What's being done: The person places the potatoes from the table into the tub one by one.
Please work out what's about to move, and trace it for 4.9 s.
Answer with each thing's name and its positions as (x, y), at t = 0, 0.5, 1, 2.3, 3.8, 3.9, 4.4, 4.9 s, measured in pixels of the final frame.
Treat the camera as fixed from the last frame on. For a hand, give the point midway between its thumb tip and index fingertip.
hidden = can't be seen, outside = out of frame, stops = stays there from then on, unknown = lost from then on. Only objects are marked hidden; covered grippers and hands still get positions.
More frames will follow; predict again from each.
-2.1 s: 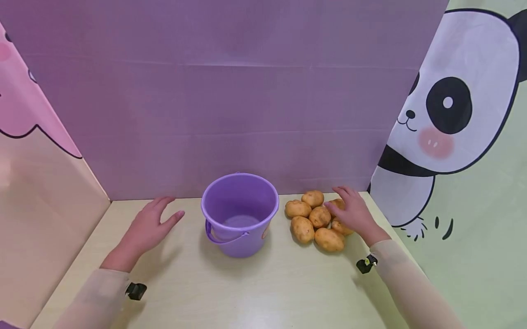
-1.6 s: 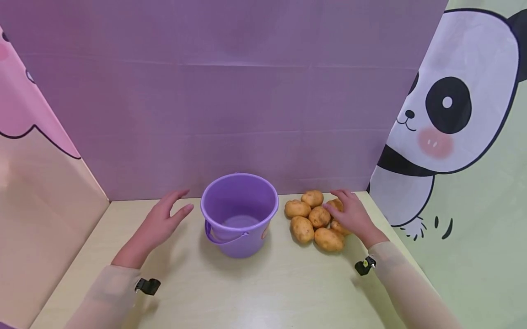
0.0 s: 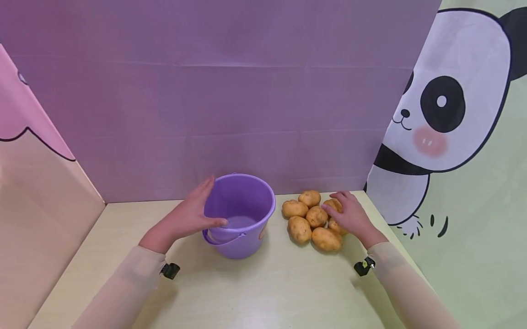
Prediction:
small round potato: (338, 226) (338, 226) (338, 226) (339, 221) (325, 200) (322, 199) (310, 192) (300, 187)
right hand: (317, 201) (319, 202) (322, 211) (325, 217) (311, 197) (309, 196) (296, 190) (285, 186)

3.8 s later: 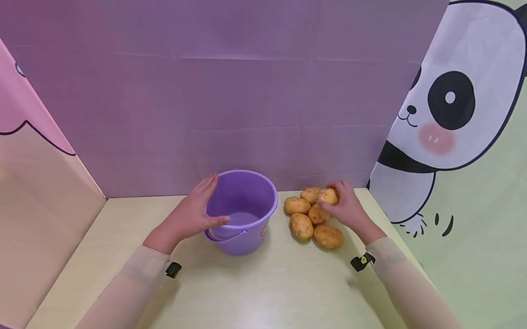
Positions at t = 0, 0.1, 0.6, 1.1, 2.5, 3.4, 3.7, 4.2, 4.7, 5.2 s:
small round potato: (328, 197) (325, 196) (313, 189) (303, 184) (264, 181) (245, 188) (239, 189) (231, 192) (249, 216) (249, 216)
right hand: (314, 195) (312, 193) (298, 188) (287, 184) (250, 182) (232, 188) (227, 189) (222, 193) (221, 193) (225, 190)

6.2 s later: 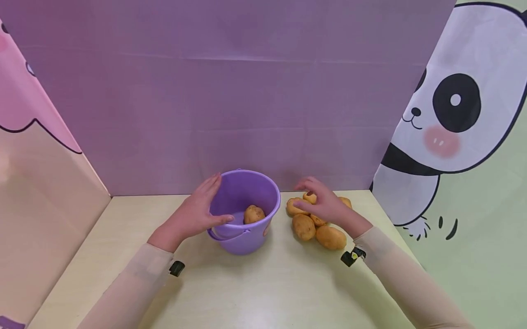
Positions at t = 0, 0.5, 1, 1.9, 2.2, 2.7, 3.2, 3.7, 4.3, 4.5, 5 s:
large oval potato: (331, 238) (331, 238) (331, 238) (330, 236) (330, 235) (330, 235) (327, 235) (327, 235) (328, 233) (329, 231) (326, 225)
right hand: (286, 198) (303, 212) (312, 223) (314, 231) (313, 232) (313, 233) (311, 234) (310, 235) (313, 231) (312, 229) (310, 223)

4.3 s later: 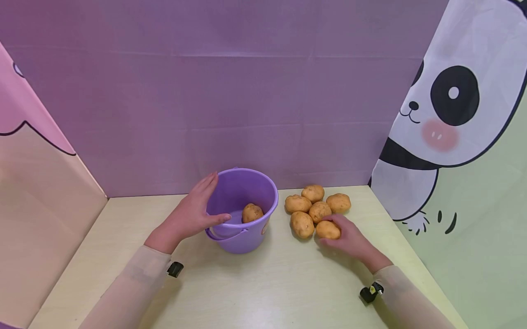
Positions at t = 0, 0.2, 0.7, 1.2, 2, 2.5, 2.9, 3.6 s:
large oval potato: (328, 230) (328, 228) (325, 222) (322, 212) (310, 198) (304, 192) (296, 188) (280, 186)
right hand: (312, 228) (311, 226) (308, 221) (306, 211) (292, 198) (286, 192) (278, 189) (262, 188)

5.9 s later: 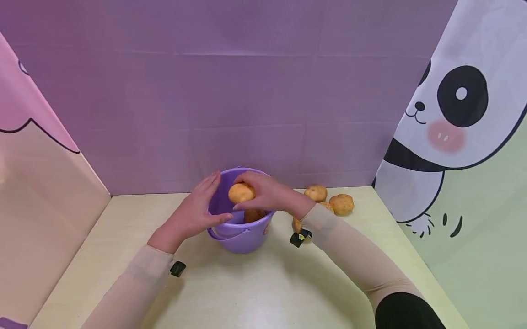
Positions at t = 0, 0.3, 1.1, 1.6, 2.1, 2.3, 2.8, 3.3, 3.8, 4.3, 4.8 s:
large oval potato: (242, 194) (241, 195) (235, 216) stops
right hand: (229, 197) (228, 198) (230, 197) (247, 191) (273, 190) (280, 194) (287, 203) (291, 211) (290, 217) (289, 220) (287, 223)

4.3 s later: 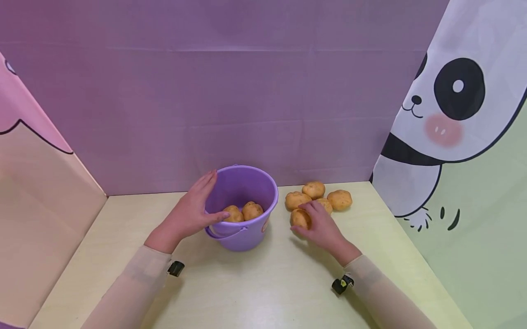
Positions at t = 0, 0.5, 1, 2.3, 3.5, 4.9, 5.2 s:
oblong potato: (301, 220) (299, 222) (298, 224) (300, 220) (301, 203) (291, 184) (285, 181)
right hand: (287, 217) (285, 220) (284, 222) (286, 218) (287, 201) (277, 182) (271, 179)

